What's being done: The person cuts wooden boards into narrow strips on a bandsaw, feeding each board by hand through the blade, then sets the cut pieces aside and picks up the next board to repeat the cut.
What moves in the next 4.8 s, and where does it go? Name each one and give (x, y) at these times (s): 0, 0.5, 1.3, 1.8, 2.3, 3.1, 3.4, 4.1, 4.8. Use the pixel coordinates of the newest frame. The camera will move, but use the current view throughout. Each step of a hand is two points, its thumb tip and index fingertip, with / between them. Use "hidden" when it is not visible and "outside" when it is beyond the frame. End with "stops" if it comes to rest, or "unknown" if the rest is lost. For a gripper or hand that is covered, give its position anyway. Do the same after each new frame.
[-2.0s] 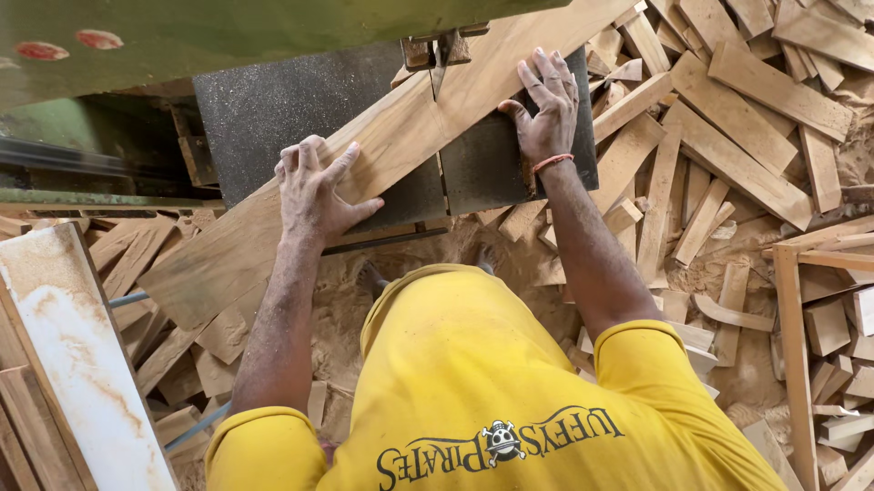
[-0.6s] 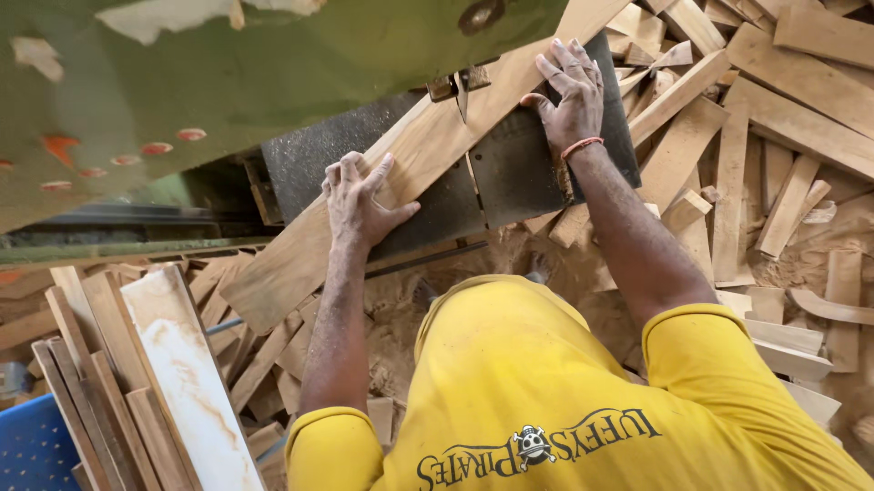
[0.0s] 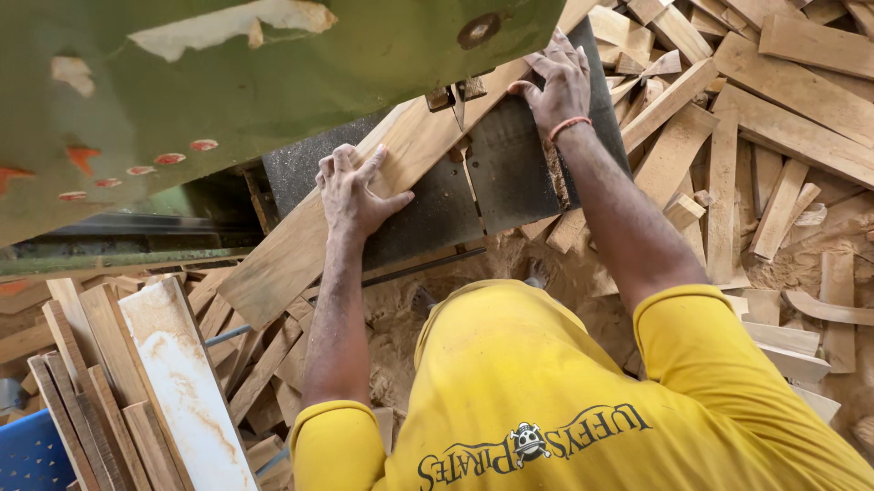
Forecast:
long pale wooden board: (362, 188) (331, 255) (264, 194) (305, 219) (307, 200) stops
short wooden board with angled end: hidden outside (673, 113) (630, 192) (621, 183) (621, 102) (616, 100) (607, 129) (609, 152)
left hand: (407, 201)/(379, 151) (404, 225)/(356, 176) (355, 88)/(294, 58) (361, 176)/(298, 148) (424, 199)/(411, 193) (643, 88)/(609, 52) (641, 83)/(610, 46) (626, 117)/(607, 80) (633, 139)/(619, 100)
right hand: (501, 81)/(521, 46) (520, 28)/outside (566, 119)/(624, 27) (565, 206)/(637, 128) (679, 293)/(714, 202) (730, 161)/(725, 69) (729, 155)/(722, 66) (698, 209)/(710, 131) (693, 236)/(712, 164)

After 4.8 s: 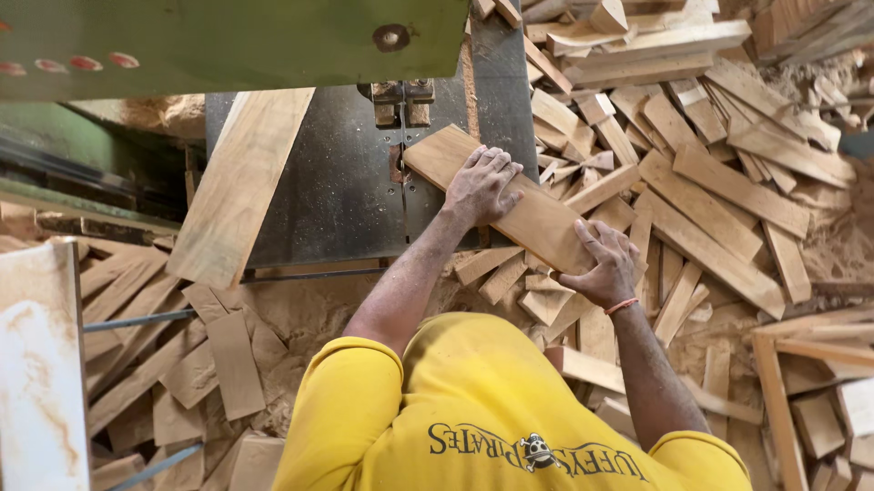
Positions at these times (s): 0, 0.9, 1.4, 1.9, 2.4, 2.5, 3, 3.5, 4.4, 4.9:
short wooden board with angled end: (505, 200) (479, 236) (473, 264) (440, 286) (428, 281) (427, 277) (420, 278) (421, 277) (416, 285) (413, 275)
left hand: (521, 194)/(516, 163) (502, 226)/(499, 204) (496, 247)/(496, 221) (467, 301)/(476, 275) (452, 293)/(460, 271) (453, 291)/(461, 268) (447, 291)/(455, 274) (446, 286)/(455, 269) (438, 298)/(446, 284) (440, 285)/(446, 269)
right hand: (559, 279)/(576, 225) (497, 327)/(544, 280) (519, 338)/(526, 310) (471, 377)/(484, 350) (452, 368)/(468, 344) (449, 364)/(464, 338) (436, 369)/(453, 342) (435, 364)/(453, 338) (423, 377)/(444, 350) (423, 362)/(443, 334)

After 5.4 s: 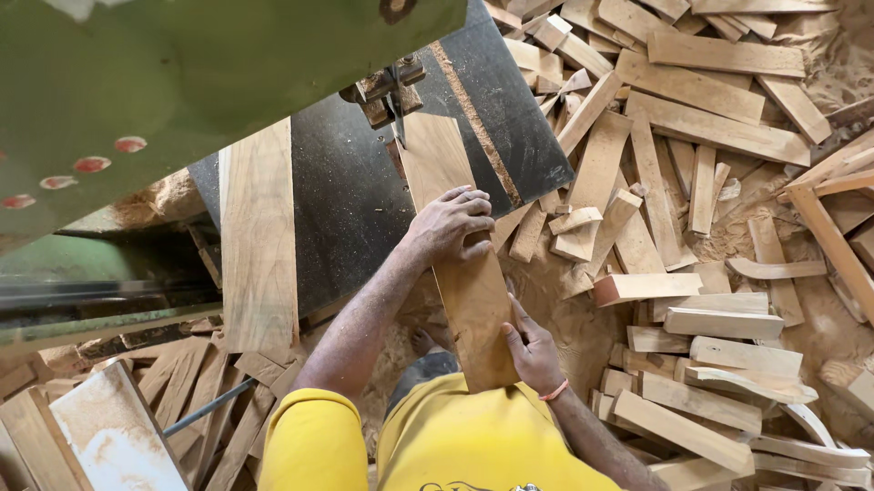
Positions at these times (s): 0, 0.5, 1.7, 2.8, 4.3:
short wooden board with angled end: (460, 252) (463, 249) (459, 222) (469, 209) (467, 182)
left hand: (491, 246)/(490, 227) (496, 240)/(494, 220) (495, 220)/(496, 198) (527, 257)/(522, 227) (530, 204)/(519, 183)
right hand: (503, 327)/(509, 295) (509, 323)/(516, 290) (481, 348)/(517, 275) (503, 333)/(528, 264) (520, 285)/(532, 221)

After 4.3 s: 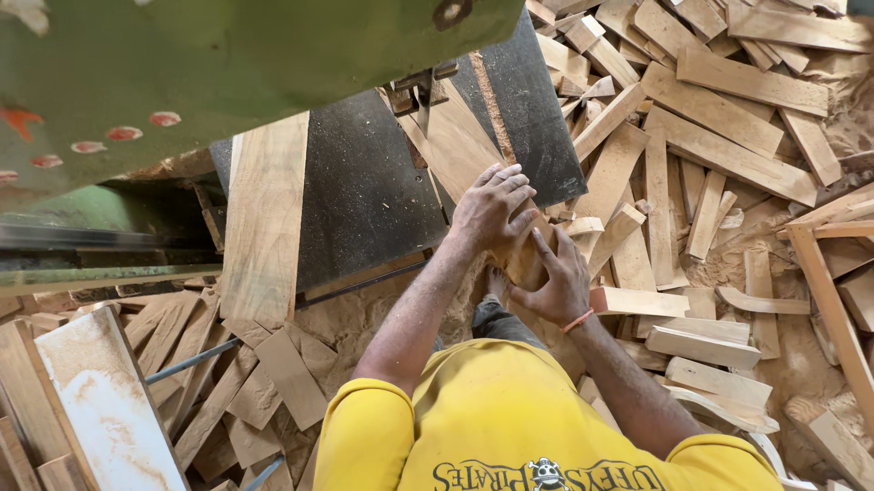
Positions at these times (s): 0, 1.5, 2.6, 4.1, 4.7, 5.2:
short wooden board with angled end: (478, 181) (477, 183) (474, 175) (466, 147) (486, 178) (463, 172)
left hand: (537, 213)/(529, 190) (539, 221)/(532, 195) (539, 199)/(530, 176) (526, 152)/(515, 130) (538, 232)/(540, 209) (507, 242)/(514, 224)
right hand: (514, 290)/(536, 230) (516, 296)/(539, 240) (526, 275)/(541, 219) (521, 229)/(529, 176) (531, 271)/(539, 234) (497, 270)/(507, 237)

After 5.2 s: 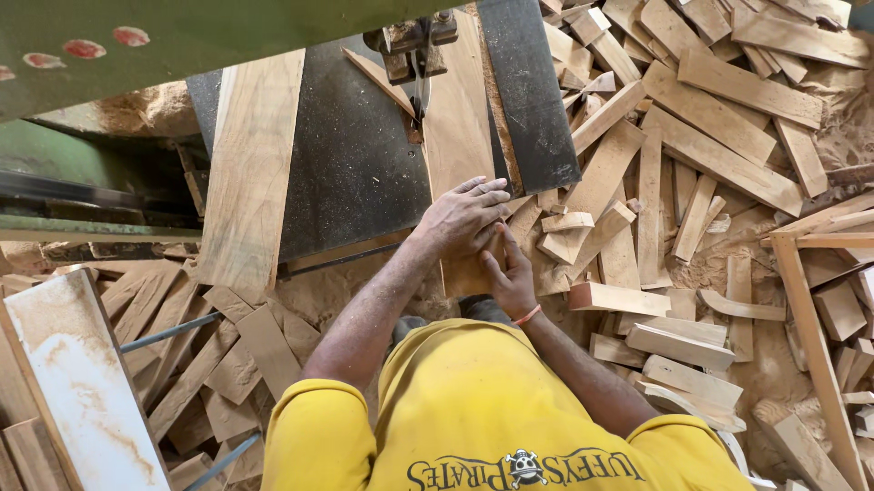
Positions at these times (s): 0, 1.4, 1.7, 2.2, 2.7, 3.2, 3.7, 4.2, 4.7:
short wooden board with angled end: (457, 153) (450, 152) (452, 153) (451, 153) (449, 149) (447, 144) (444, 136) (445, 129) (447, 138)
left hand: (497, 226)/(505, 210) (491, 220)/(492, 204) (493, 227)/(491, 211) (490, 228)/(487, 213) (488, 215)/(487, 204) (491, 207)/(488, 191) (487, 194)/(488, 181) (491, 183)/(489, 171) (433, 211)/(423, 198)
right hand: (485, 255)/(497, 222) (472, 247)/(487, 215) (472, 254)/(484, 222) (468, 256)/(482, 224) (466, 244)/(482, 212) (469, 234)/(483, 201) (470, 226)/(482, 191) (471, 212)/(492, 180) (434, 248)/(486, 195)

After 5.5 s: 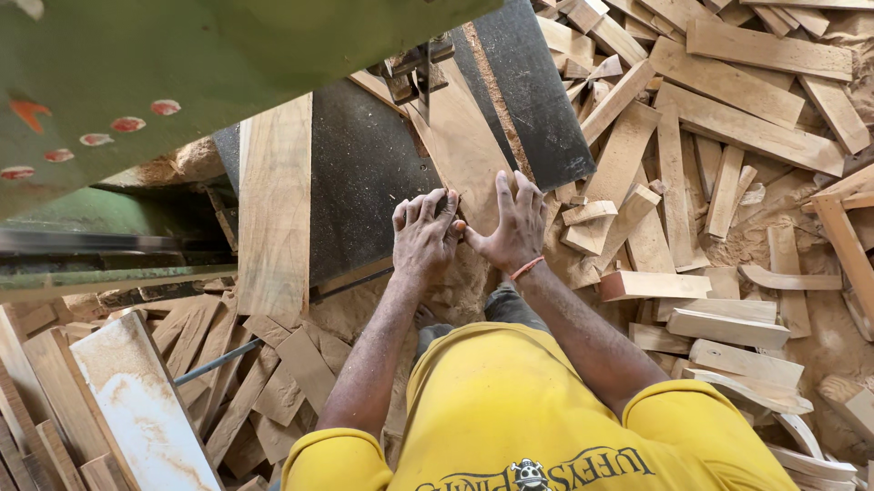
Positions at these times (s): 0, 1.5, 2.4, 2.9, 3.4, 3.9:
left hand: (460, 223)/(450, 194) (464, 218)/(454, 192) (470, 218)/(455, 183) (475, 211)/(460, 178) (476, 201)/(461, 168) (475, 206)/(466, 174)
right hand: (460, 228)/(504, 171) (467, 227)/(505, 170) (470, 221)/(503, 159) (476, 215)/(504, 153) (481, 203)/(504, 140) (491, 206)/(506, 147)

